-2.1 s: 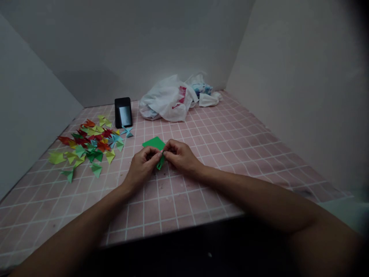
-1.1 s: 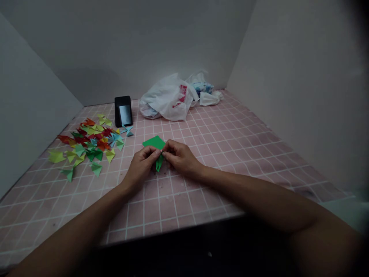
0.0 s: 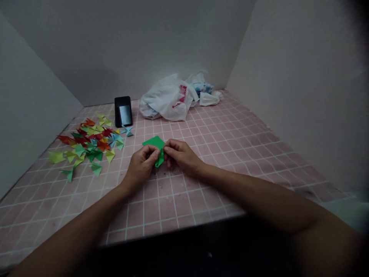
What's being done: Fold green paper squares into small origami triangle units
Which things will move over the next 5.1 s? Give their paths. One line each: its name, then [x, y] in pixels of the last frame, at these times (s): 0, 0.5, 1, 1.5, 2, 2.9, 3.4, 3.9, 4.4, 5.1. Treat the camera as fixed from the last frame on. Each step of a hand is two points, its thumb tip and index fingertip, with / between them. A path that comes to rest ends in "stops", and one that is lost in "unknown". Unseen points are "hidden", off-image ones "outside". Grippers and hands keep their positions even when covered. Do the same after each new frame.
right hand: [162, 149]/[165, 153] [161, 151]/[164, 153] [163, 152]/[166, 155] [164, 152]/[166, 155] [163, 152]/[166, 156] [163, 154]/[166, 157] [165, 154]/[166, 156] [163, 154]/[166, 157] [162, 159]/[164, 160] [158, 159]/[161, 152]

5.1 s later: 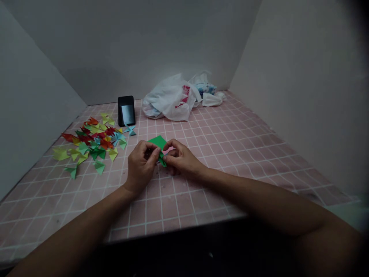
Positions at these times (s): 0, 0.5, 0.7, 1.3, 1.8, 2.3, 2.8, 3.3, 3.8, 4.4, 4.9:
small folded green origami paper: [162, 158] [162, 155] [160, 153] [163, 149] [168, 148] [167, 155] [164, 156] [165, 160] [165, 160] [169, 156] [165, 155]
left hand: [158, 149]/[156, 152] [157, 147]/[154, 150] [155, 146]/[152, 148] [156, 151]/[151, 150] [164, 155]/[159, 152] [166, 152]/[163, 152] [163, 151]/[161, 155] [164, 152]/[162, 154] [165, 151]/[163, 152] [169, 154]/[163, 157] [162, 151]/[160, 155]
right hand: [161, 158]/[164, 152] [166, 158]/[167, 153] [162, 152]/[167, 151] [167, 148]/[171, 145] [172, 147]/[173, 141] [172, 151]/[172, 148] [166, 152]/[167, 149] [166, 156]/[169, 158] [163, 157]/[166, 162] [166, 149]/[171, 153] [164, 154]/[168, 152]

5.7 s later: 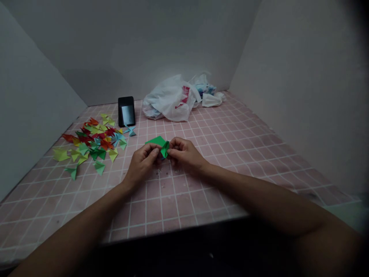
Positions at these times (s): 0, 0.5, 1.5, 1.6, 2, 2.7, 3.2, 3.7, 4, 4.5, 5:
left hand: [162, 149]/[161, 150] [167, 154]/[161, 152] [164, 153]/[158, 147] [163, 153]/[160, 151] [160, 153]/[160, 152] [169, 157]/[163, 148] [167, 154]/[162, 158] [168, 152]/[163, 154] [163, 147]/[160, 151] [166, 149]/[164, 152] [166, 151]/[159, 149]
right hand: [166, 153]/[171, 151] [165, 152]/[168, 153] [165, 155]/[169, 153] [164, 154]/[169, 154] [164, 154]/[167, 154] [165, 148]/[171, 150] [167, 143]/[174, 148] [165, 147]/[172, 151] [167, 143]/[170, 147] [165, 149]/[170, 151] [165, 150]/[168, 147]

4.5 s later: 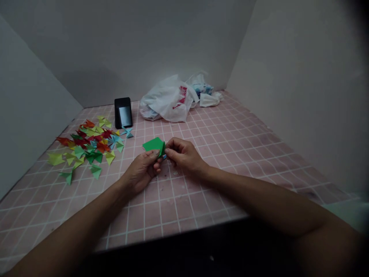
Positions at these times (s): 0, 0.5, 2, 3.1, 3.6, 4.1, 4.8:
left hand: [164, 151]/[162, 154] [163, 153]/[157, 151] [159, 158]/[158, 149] [159, 159]/[156, 151] [162, 161]/[155, 154] [163, 155]/[159, 159] [164, 154]/[162, 162]
right hand: [163, 151]/[168, 153] [163, 152]/[166, 149] [164, 156]/[161, 151] [162, 155]/[159, 154] [164, 155]/[162, 157] [161, 152]/[165, 155] [162, 151]/[168, 156]

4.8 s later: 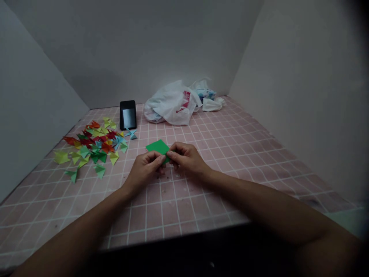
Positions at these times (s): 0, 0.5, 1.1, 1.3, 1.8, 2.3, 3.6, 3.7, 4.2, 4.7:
small folded green origami paper: [166, 158] [167, 155] [165, 155] [164, 159] [161, 165] [161, 167] [165, 161] [165, 161] [165, 161] [161, 162]

